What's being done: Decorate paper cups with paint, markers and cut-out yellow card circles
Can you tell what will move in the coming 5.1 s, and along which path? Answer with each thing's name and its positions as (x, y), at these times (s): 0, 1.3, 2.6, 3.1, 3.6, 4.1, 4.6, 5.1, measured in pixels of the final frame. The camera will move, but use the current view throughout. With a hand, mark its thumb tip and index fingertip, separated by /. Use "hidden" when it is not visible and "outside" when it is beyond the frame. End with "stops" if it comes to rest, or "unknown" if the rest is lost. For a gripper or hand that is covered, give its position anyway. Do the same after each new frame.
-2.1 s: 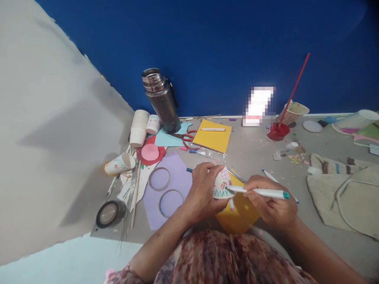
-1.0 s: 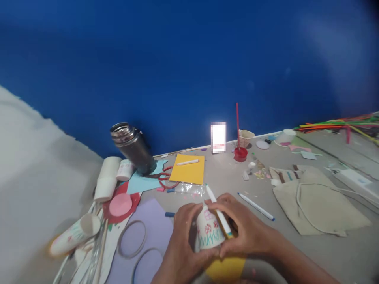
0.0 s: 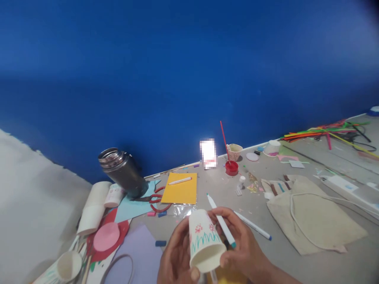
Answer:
white marker with green tip and end: (221, 222) (223, 216) (242, 234) stops
right hand: (221, 278)/(211, 215) (218, 250)/(213, 210) (231, 235)/(228, 234) (230, 235)/(227, 235) (230, 232)/(227, 236) (231, 233)/(229, 235) (228, 237)/(225, 240) (228, 234)/(225, 238)

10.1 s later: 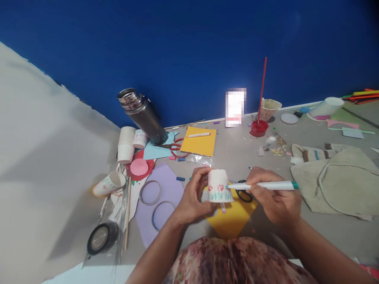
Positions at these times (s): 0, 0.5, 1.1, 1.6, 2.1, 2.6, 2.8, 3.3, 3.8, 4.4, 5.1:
white marker with green tip and end: (262, 186) (256, 186) (254, 187) (255, 189) (255, 187) (254, 188) (252, 189) (252, 191) (259, 187) (257, 186) (260, 185)
right hand: (250, 184)/(247, 188) (244, 184)/(242, 190) (242, 186)/(240, 191) (242, 187)/(240, 193) (244, 187)/(241, 193) (242, 186)/(240, 192) (241, 187)/(239, 194) (241, 189)/(239, 196) (246, 185)/(243, 192) stops

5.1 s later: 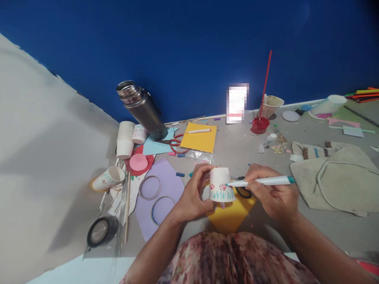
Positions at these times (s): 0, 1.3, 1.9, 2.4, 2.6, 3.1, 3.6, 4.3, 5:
white paper cup with grass and flower drawings: (221, 185) (220, 185) (220, 185) (218, 182) (218, 184) (214, 179) (214, 179) (216, 181) (216, 181)
white marker with green tip and end: (261, 181) (257, 184) (267, 179) (240, 173) (233, 173) (240, 168) (254, 180) stops
left hand: (216, 205)/(216, 170) (216, 204)/(218, 172) (216, 204)/(216, 170) (216, 201)/(215, 167) (217, 203)/(217, 168) (218, 198)/(207, 166) (206, 195)/(207, 166) (208, 196)/(209, 167) (209, 198)/(211, 168)
right hand: (247, 181)/(245, 187) (245, 183)/(242, 188) (254, 178)/(250, 178) (225, 200)/(228, 166) (224, 203)/(222, 168) (229, 197)/(231, 161) (244, 179)/(239, 180) (241, 181)/(236, 184) (241, 181)/(235, 182)

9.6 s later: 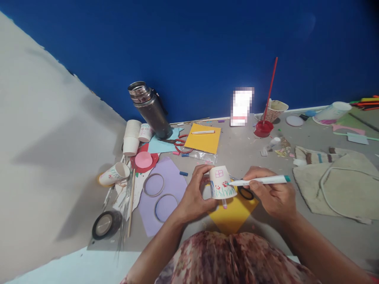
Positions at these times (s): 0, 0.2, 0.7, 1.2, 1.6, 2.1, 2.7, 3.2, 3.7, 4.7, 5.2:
white paper cup with grass and flower drawings: (222, 183) (221, 182) (220, 183) (218, 180) (215, 175) (214, 174) (216, 179) (217, 180) (218, 181) stops
white marker with green tip and end: (259, 181) (258, 181) (258, 182) (268, 174) (270, 172) (261, 177) (251, 184) (250, 184) (248, 185) (247, 187) (245, 187)
left hand: (218, 200)/(215, 170) (217, 199)/(215, 170) (216, 198)/(215, 169) (216, 196)/(212, 167) (218, 191)/(209, 165) (215, 187)/(207, 164) (216, 190)/(212, 167) (218, 193)/(214, 168) (217, 194)/(215, 168) (215, 193)/(215, 169) (218, 196)/(217, 170)
right hand: (250, 180)/(244, 183) (249, 180)/(243, 184) (250, 181)/(244, 184) (259, 173)/(253, 175) (259, 171)/(255, 171) (251, 175)/(246, 177) (240, 183)/(238, 186) (240, 182)/(237, 185) (238, 184)/(235, 187) (236, 186)/(233, 189) (235, 187)/(232, 189)

